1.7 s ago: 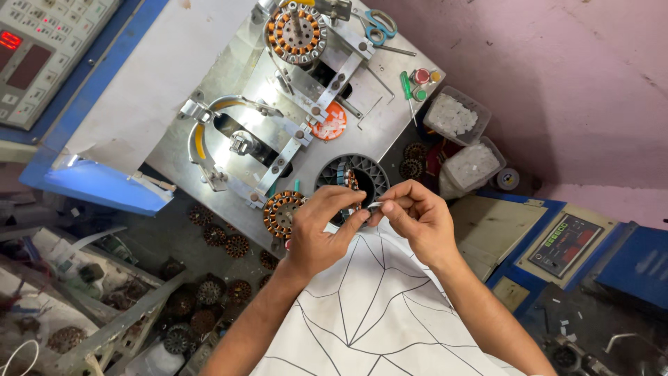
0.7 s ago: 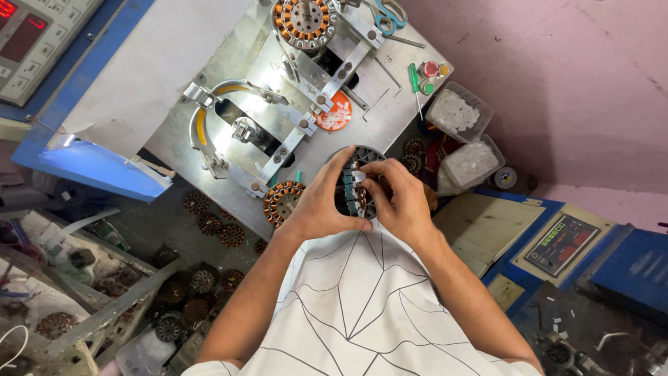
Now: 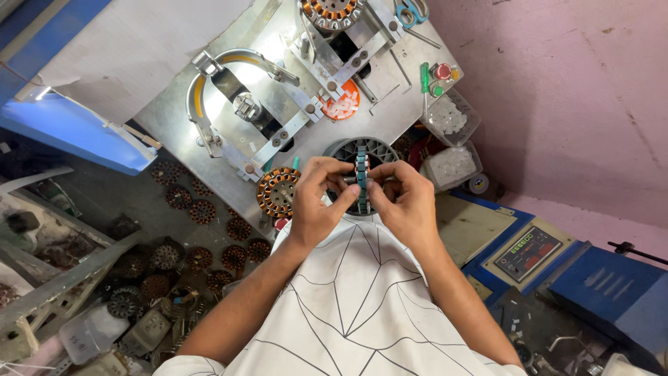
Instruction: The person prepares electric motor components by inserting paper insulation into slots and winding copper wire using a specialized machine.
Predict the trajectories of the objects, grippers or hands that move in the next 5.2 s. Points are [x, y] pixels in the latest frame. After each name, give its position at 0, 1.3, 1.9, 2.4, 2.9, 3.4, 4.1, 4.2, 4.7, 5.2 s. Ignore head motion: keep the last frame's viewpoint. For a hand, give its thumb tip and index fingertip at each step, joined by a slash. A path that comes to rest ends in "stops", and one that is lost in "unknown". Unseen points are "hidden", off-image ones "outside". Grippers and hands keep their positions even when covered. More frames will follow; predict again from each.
small white insulation paper piece: hidden hidden hidden [381, 206] [390, 207] [378, 192] hidden hidden hidden hidden
left hand: [358, 193]/[355, 170] [361, 196]/[352, 181] [395, 221]/[398, 214] [376, 198]/[375, 193] [386, 216]/[385, 208] [377, 212]/[377, 186] [378, 214]/[366, 154] [375, 217]/[367, 155] [347, 182]/[349, 175] [344, 180]/[347, 175]
right hand: [372, 185]/[375, 177] [374, 183]/[373, 178] [436, 173]/[377, 167] [391, 216]/[399, 202] [390, 216]/[398, 208] [383, 200]/[387, 188] [374, 186]/[370, 175] [371, 183]/[374, 173] [367, 181]/[367, 173] [360, 181]/[361, 176]

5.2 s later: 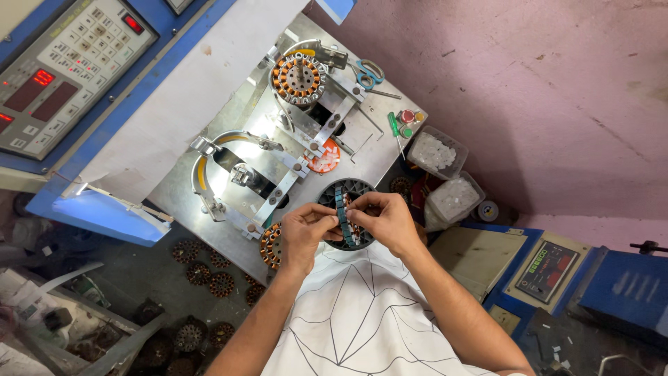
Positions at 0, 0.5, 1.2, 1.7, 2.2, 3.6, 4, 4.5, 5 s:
small white insulation paper piece: hidden hidden hidden [368, 219] [347, 220] [352, 200] [351, 203] [349, 208] hidden
bunch of white paper strips: hidden hidden [377, 241] [388, 227] [384, 235] hidden hidden [364, 229] [365, 228]
left hand: [334, 217]/[337, 213] [335, 219]/[337, 214] [370, 237]/[369, 229] [364, 216]/[361, 212] [345, 217]/[351, 201] [368, 246]/[341, 181] [368, 239]/[342, 181] [336, 214]/[334, 205] [335, 215]/[336, 209]
right hand: [349, 216]/[349, 212] [351, 218]/[351, 212] [391, 188]/[351, 182] [385, 200]/[372, 209] [353, 243]/[358, 224] [358, 205]/[358, 193] [356, 212]/[349, 202] [358, 209]/[357, 202] [350, 212]/[351, 206]

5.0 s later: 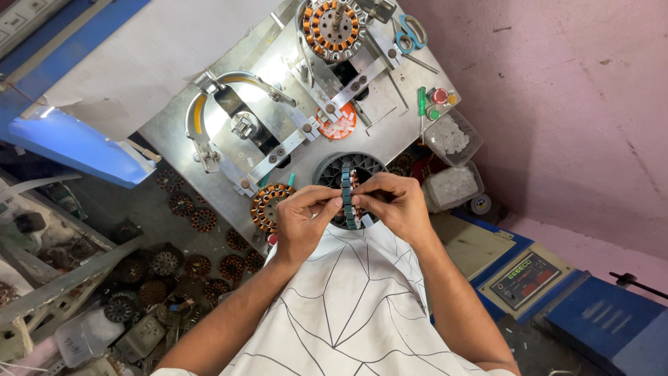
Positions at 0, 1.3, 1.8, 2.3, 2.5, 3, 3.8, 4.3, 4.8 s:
small white insulation paper piece: hidden [368, 220] [370, 233] [366, 231] [361, 233] [358, 184] [357, 190] hidden hidden
left hand: [338, 201]/[340, 194] [363, 227]/[368, 220] [362, 239]/[361, 234] [359, 237]/[357, 231] [353, 238]/[354, 233] [366, 236]/[344, 158] [339, 197]/[335, 175] [342, 195]/[344, 189] [347, 111]/[352, 110]
right hand: [354, 199]/[357, 193] [370, 217]/[379, 209] [380, 230]/[380, 221] [371, 231]/[374, 227] [366, 234]/[371, 231] [365, 192]/[367, 180] [365, 200]/[368, 178] [359, 195]/[362, 189] [380, 144]/[380, 143]

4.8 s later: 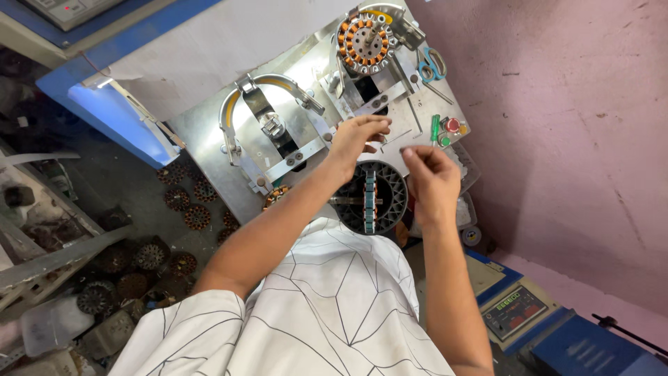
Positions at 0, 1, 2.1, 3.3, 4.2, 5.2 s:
copper-wound stator with brown core: [276, 197] [304, 198] [296, 194] [295, 199] [292, 198] [306, 202]
left hand: [378, 122]/[382, 123] [320, 203]/[304, 188] [243, 205]/[262, 211] [252, 216]/[265, 219] [286, 209]/[289, 212] [398, 255]/[404, 250]
right hand: [408, 155]/[407, 155] [361, 62]/[370, 74] [464, 183]/[457, 180] [456, 187]/[449, 185] [446, 201]/[430, 201] [434, 207]/[389, 194]

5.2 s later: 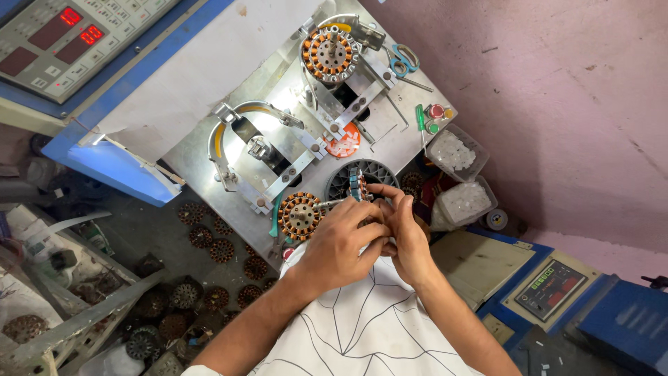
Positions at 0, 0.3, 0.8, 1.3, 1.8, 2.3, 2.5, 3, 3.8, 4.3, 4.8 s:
small white insulation paper piece: hidden [381, 219] [382, 216] [374, 221] [375, 186] hidden hidden hidden hidden hidden hidden
left hand: [382, 241]/[387, 235] [371, 217]/[368, 214] [377, 218]/[374, 212] [367, 223]/[366, 220] [382, 231]/[361, 156] [379, 223]/[363, 166] [366, 200]/[355, 175] [364, 198]/[360, 182] [362, 192]/[366, 186] [362, 192]/[362, 187] [361, 192]/[361, 181]
right hand: [410, 190]/[371, 187] [400, 217]/[385, 201] [389, 218]/[393, 213] [379, 225]/[383, 220] [382, 192]/[382, 181] [379, 191]/[379, 183] [379, 189]/[376, 182] [375, 186]/[374, 178] [381, 192]/[382, 186] [378, 193]/[380, 187] [377, 189]/[379, 186]

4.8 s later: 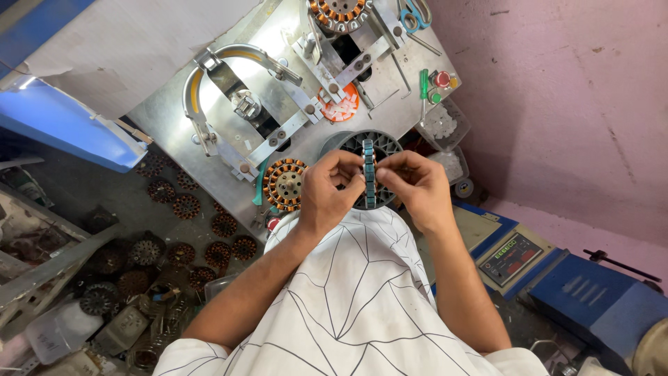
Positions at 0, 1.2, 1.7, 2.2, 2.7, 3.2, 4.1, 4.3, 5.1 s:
teal-edged stator with shaft: [369, 172] [378, 169] [378, 169] [378, 169] [371, 175] [369, 169] [365, 170] [364, 170] [370, 158]
small white insulation paper piece: hidden [378, 207] [387, 206] [385, 196] [376, 161] hidden hidden hidden hidden
left hand: [363, 176]/[364, 163] [378, 204]/[385, 195] [384, 212]/[382, 204] [377, 200]/[383, 193] [385, 200]/[372, 139] [370, 196]/[369, 148] [356, 174]/[357, 167] [357, 172]/[358, 163] [393, 197]/[399, 187]
right hand: [379, 172]/[381, 169] [374, 217]/[382, 209] [387, 212]/[394, 208] [385, 201]/[391, 188] [381, 172]/[384, 164] [379, 170]/[382, 166] [371, 171]/[374, 167] [374, 173]/[376, 166] [414, 162]/[382, 173]

